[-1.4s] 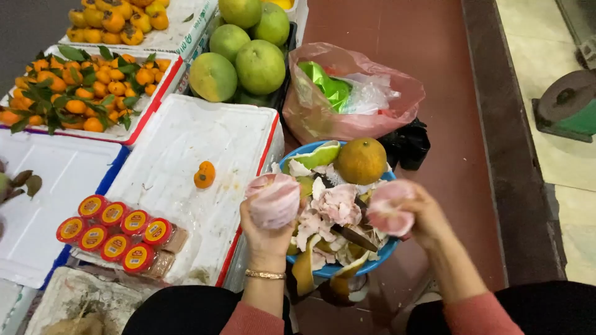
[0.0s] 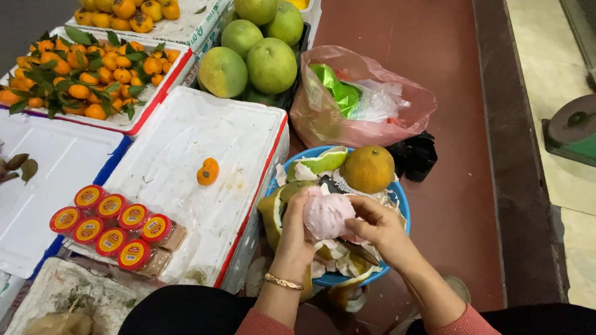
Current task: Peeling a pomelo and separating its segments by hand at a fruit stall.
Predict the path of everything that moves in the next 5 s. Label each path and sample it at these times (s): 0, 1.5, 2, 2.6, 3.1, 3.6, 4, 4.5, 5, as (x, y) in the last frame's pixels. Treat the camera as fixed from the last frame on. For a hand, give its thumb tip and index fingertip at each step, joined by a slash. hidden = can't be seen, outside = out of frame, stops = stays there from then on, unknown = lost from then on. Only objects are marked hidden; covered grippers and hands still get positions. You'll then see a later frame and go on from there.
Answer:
peeled pink pomelo: (328, 215) (335, 203) (329, 193) (328, 197) (329, 197) (337, 202) (334, 205) (309, 196) (308, 195)
left hand: (309, 184)/(315, 191) (329, 169)/(325, 176) (322, 153)/(323, 164) (319, 165)/(322, 175) (314, 165)/(326, 172) (325, 180)/(330, 167) (334, 191)/(330, 167) (292, 164)/(304, 171) (299, 167)/(294, 164)
right hand: (350, 226)/(343, 201) (360, 193)/(358, 182) (343, 207)/(344, 178) (342, 189)/(344, 164) (363, 174)/(351, 159) (362, 167)/(348, 181) (347, 165)/(342, 175) (335, 175)/(336, 161) (326, 198)/(323, 175)

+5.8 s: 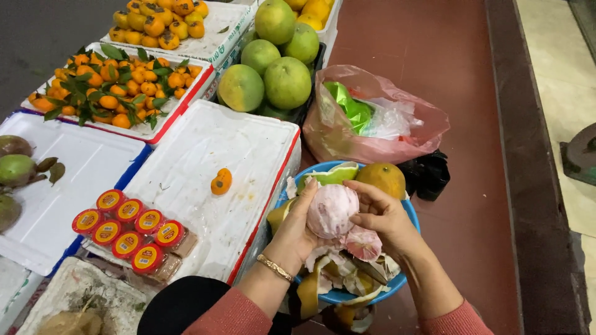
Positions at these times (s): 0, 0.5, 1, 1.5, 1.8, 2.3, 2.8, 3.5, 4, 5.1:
peeled pink pomelo: (332, 211) (330, 212) (331, 214) (325, 216) (325, 215) (326, 217) (325, 219) (334, 225) (331, 225) (324, 221)
left hand: (318, 172)/(326, 189) (320, 177)/(318, 188) (321, 193)/(316, 179) (312, 190)/(314, 183) (316, 194)/(315, 180) (317, 191)/(316, 182) (312, 185)/(325, 186) (325, 192)/(327, 193) (318, 190)/(327, 192) (323, 187)/(339, 201)
right hand: (345, 219)/(344, 178) (354, 212)/(345, 189) (353, 216)/(345, 197) (344, 226)/(337, 202) (346, 221)/(339, 205) (347, 232)/(340, 207) (343, 238)/(340, 198) (355, 240)/(348, 213) (367, 210)/(356, 199) (332, 215)/(333, 196)

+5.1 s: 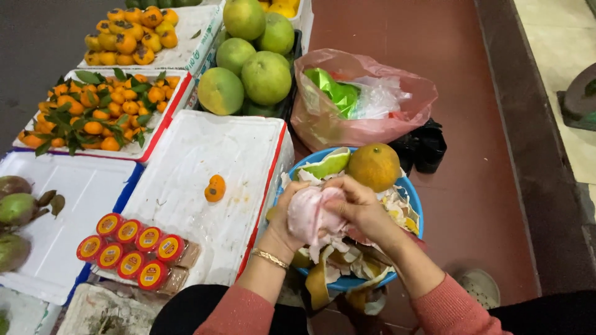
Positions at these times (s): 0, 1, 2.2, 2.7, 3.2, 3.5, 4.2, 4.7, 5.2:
peeled pink pomelo: (316, 214) (305, 199) (315, 206) (318, 205) (304, 198) (305, 197) (287, 194) (309, 190) (305, 194)
pink pomelo segment: hidden hidden hidden hidden hidden (322, 184) (324, 206) (325, 223) (325, 223)
left hand: (310, 180)/(329, 191) (292, 173)/(287, 173) (298, 176)/(294, 175) (299, 176)/(301, 177) (283, 173)/(294, 181) (287, 174)/(294, 179) (272, 167)/(288, 175) (294, 168)/(292, 173) (300, 175)/(287, 169)
right hand: (322, 207)/(320, 187) (325, 197)/(317, 177) (334, 216)/(322, 181) (354, 177)/(345, 166) (323, 186)/(322, 160) (326, 185)/(327, 162) (317, 210)/(325, 206) (334, 183)/(330, 157) (323, 197)/(318, 172)

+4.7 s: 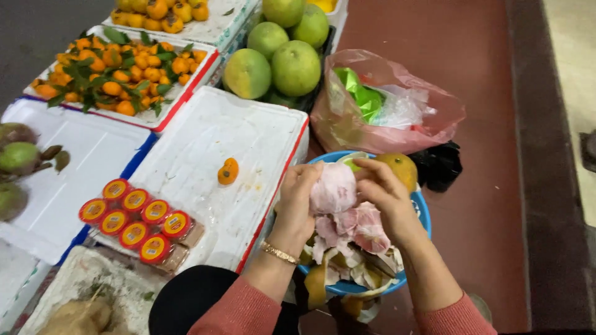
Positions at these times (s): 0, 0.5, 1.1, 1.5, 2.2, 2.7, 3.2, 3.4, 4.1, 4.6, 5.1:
peeled pink pomelo: (332, 188) (330, 192) (325, 195) (332, 193) (339, 193) (332, 193) (328, 200) (320, 200) (328, 189) (324, 191) (321, 195)
pink pomelo segment: hidden hidden hidden hidden hidden hidden (350, 190) (363, 187) (347, 225) (347, 225) hidden
right hand: (361, 185)/(358, 159) (348, 198)/(347, 171) (334, 227)/(347, 175) (347, 211)/(345, 173) (365, 188)/(362, 169) (356, 183)/(347, 170) (339, 189)/(341, 174) (344, 190)/(352, 183) (343, 190)/(339, 173) (337, 199)/(335, 178) (328, 229)/(342, 174)

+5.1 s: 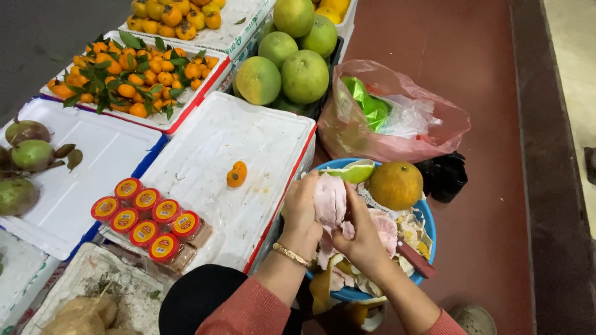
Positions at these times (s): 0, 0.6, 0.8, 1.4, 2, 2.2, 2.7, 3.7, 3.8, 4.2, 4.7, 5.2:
peeled pink pomelo: (329, 199) (347, 205) (353, 211) (332, 197) (326, 195) (328, 199) (319, 205) (337, 197) (337, 197) (333, 197) (339, 199) (356, 214)
pink pomelo segment: hidden hidden hidden hidden (345, 191) (348, 197) (356, 220) (356, 233) (356, 233) (356, 233) (356, 233) hidden
left hand: (321, 170)/(321, 180) (352, 182)/(342, 179) (353, 185)/(347, 183) (323, 170)/(320, 177) (316, 166)/(314, 174) (318, 168)/(315, 178) (317, 170)/(324, 174) (344, 181)/(335, 174) (344, 182)/(333, 174) (330, 175)/(327, 172) (344, 176)/(339, 174) (367, 194)/(362, 186)
right hand: (335, 233)/(350, 179) (362, 203)/(359, 190) (365, 191)/(362, 188) (350, 192)/(351, 161) (352, 191)/(354, 166) (344, 192)/(347, 177) (345, 219)/(350, 214) (350, 198)/(349, 185) (349, 200)/(348, 185) (341, 217)/(346, 184) (347, 212)/(347, 178) (362, 195)/(361, 196)

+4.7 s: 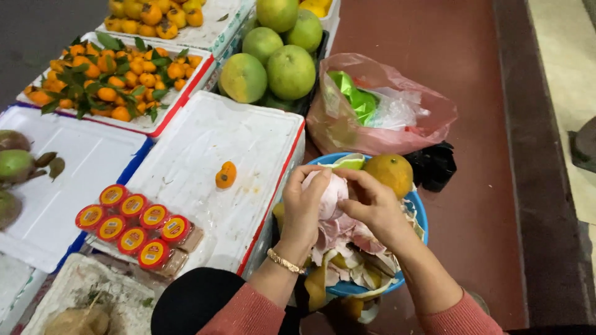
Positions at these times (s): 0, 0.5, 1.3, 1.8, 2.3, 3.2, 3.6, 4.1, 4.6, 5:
peeled pink pomelo: (327, 194) (344, 207) (317, 193) (319, 195) (324, 204) (320, 189) (327, 190) (316, 194) (328, 195) (340, 206)
pink pomelo segment: hidden hidden hidden (332, 194) (345, 201) (340, 223) (340, 223) (340, 223) (340, 223) hidden
left hand: (330, 170)/(326, 168) (354, 187)/(349, 179) (314, 167)/(313, 171) (314, 165)/(317, 165) (331, 168)/(333, 177) (310, 166)/(318, 165) (313, 169)/(320, 165) (308, 171)/(316, 168) (319, 170)/(324, 181) (333, 180)/(335, 190)
right hand: (335, 206)/(334, 172) (349, 188)/(349, 188) (332, 190)/(334, 162) (340, 180)/(330, 173) (336, 198)/(338, 186) (337, 189)/(333, 173) (333, 195)/(331, 178) (325, 217)/(326, 173) (334, 202)/(331, 176) (344, 188)/(346, 185)

